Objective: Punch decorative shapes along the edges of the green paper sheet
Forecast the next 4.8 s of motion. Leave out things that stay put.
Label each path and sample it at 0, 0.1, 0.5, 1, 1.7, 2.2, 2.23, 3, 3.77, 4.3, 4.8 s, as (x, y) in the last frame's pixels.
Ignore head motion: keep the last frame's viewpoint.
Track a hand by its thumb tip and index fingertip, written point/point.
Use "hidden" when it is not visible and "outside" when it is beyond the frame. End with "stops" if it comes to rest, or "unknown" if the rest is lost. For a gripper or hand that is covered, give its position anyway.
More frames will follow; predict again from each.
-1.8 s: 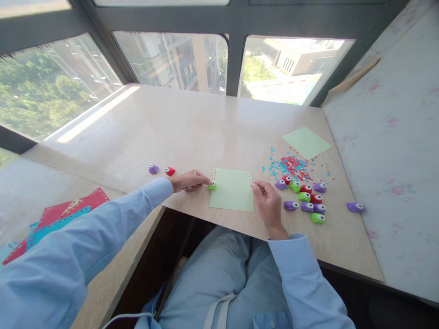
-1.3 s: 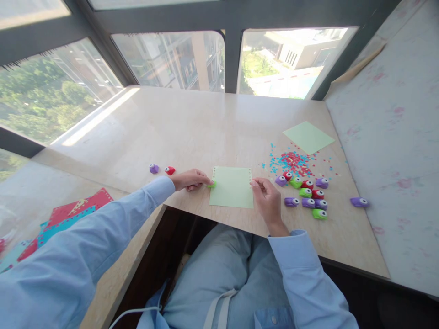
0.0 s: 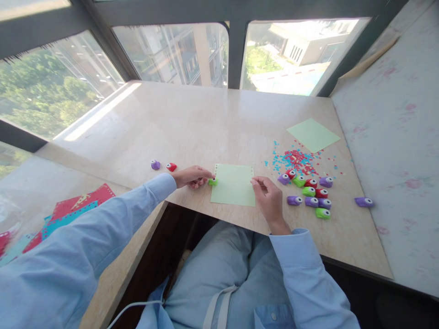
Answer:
green craft punch: (213, 182) (213, 182) (213, 182) (213, 182) (212, 183) (213, 183) (213, 183) (214, 182) (213, 181) (214, 183) (199, 177)
left hand: (217, 178)/(205, 182) (216, 178)/(205, 181) (216, 179)/(205, 182) (217, 181)/(202, 178) (216, 182)/(204, 173) (216, 183)/(208, 172) (216, 183)/(209, 172) (216, 186)/(213, 173) (218, 186)/(205, 171) (218, 179)/(213, 174) (200, 181)/(202, 177)

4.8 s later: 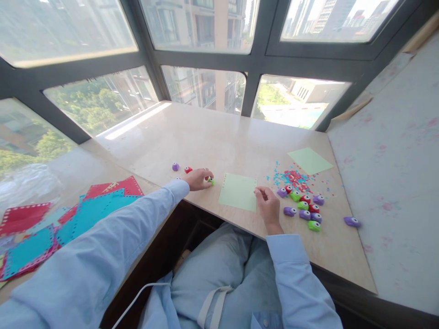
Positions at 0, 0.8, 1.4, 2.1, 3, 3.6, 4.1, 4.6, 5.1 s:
green craft punch: (211, 181) (194, 171) stops
purple craft punch: (305, 215) (305, 215) (305, 215) (305, 215) (305, 215) (305, 215) (305, 215) (305, 215) (287, 213)
purple craft punch: (290, 211) (290, 211) (290, 211) (290, 211) (286, 208) (285, 201) stops
left hand: (212, 184)/(213, 181) (194, 173)/(195, 167) (227, 180)/(228, 174) (226, 178)/(229, 174) (228, 184)/(231, 179) stops
right hand: (257, 190)/(255, 190) (257, 190)/(256, 190) (264, 189)/(260, 188) (268, 192)/(262, 196) (286, 213)/(290, 207) (290, 208)/(297, 199) (286, 206)/(296, 196) (293, 216)/(308, 210) (285, 215)/(288, 209)

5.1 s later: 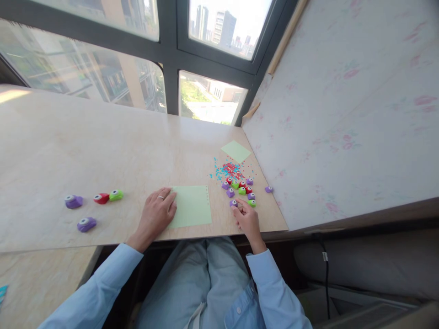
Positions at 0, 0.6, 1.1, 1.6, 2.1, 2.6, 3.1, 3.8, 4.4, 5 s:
purple craft punch: (234, 204) (216, 196) (218, 194) (215, 203) (210, 206) (207, 206) (204, 204) stops
left hand: (175, 200)/(177, 194) (202, 244)/(204, 217) (196, 230)/(199, 231) (189, 223)/(197, 217) (189, 225)/(198, 220) (192, 228)/(199, 223) (195, 228)/(201, 218) stops
right hand: (233, 206)/(233, 199) (215, 199)/(217, 195) (214, 194)/(218, 194) (212, 206)/(216, 205) (211, 208)/(211, 203) (209, 209)/(208, 204) (206, 206)/(204, 201) (206, 205)/(203, 199) (209, 208)/(203, 203) (209, 208)/(205, 206)

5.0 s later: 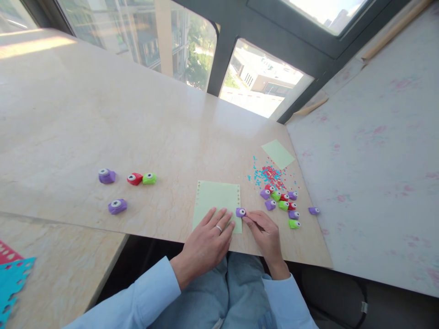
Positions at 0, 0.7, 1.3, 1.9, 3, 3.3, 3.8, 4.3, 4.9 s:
right hand: (246, 218)/(243, 213) (246, 218)/(243, 212) (245, 218)/(243, 214) (246, 218)/(247, 212) (244, 210)/(246, 212) (244, 210)/(245, 212) (241, 209)/(242, 208) (243, 208)/(244, 209) (244, 215)/(243, 208)

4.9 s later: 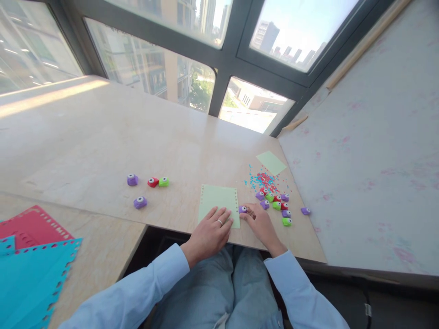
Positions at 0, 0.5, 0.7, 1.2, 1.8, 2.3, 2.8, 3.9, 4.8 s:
purple craft punch: (243, 210) (255, 213) (251, 213) (253, 206) (251, 206) (229, 220) (194, 190) (202, 201) (202, 200)
left hand: (229, 231)/(234, 221) (227, 230)/(232, 221) (228, 229)/(232, 224) (227, 230)/(232, 222) (226, 226)/(236, 217) (235, 219)/(235, 218) (197, 194)/(198, 188) (203, 204)/(206, 198) (201, 203)/(205, 197)
right hand: (241, 212)/(240, 207) (253, 215)/(253, 211) (250, 215)/(248, 212) (252, 207)/(252, 201) (250, 208)/(248, 202) (232, 225)/(230, 212) (242, 210)/(241, 203) (219, 240)/(216, 231) (222, 219)/(215, 217)

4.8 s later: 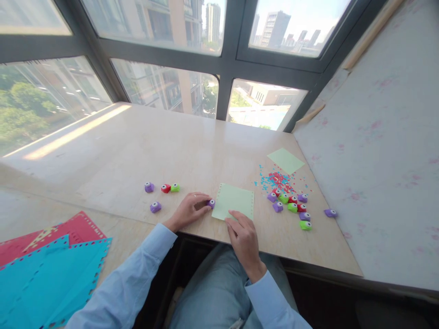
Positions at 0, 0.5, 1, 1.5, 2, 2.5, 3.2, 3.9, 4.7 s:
right hand: (231, 223)/(224, 220) (231, 223)/(224, 221) (230, 227)/(222, 224) (231, 226)/(223, 223) (232, 225)/(225, 222) (231, 226)/(224, 224) (230, 225)/(223, 223) (227, 223)/(222, 222) (221, 226)/(214, 223)

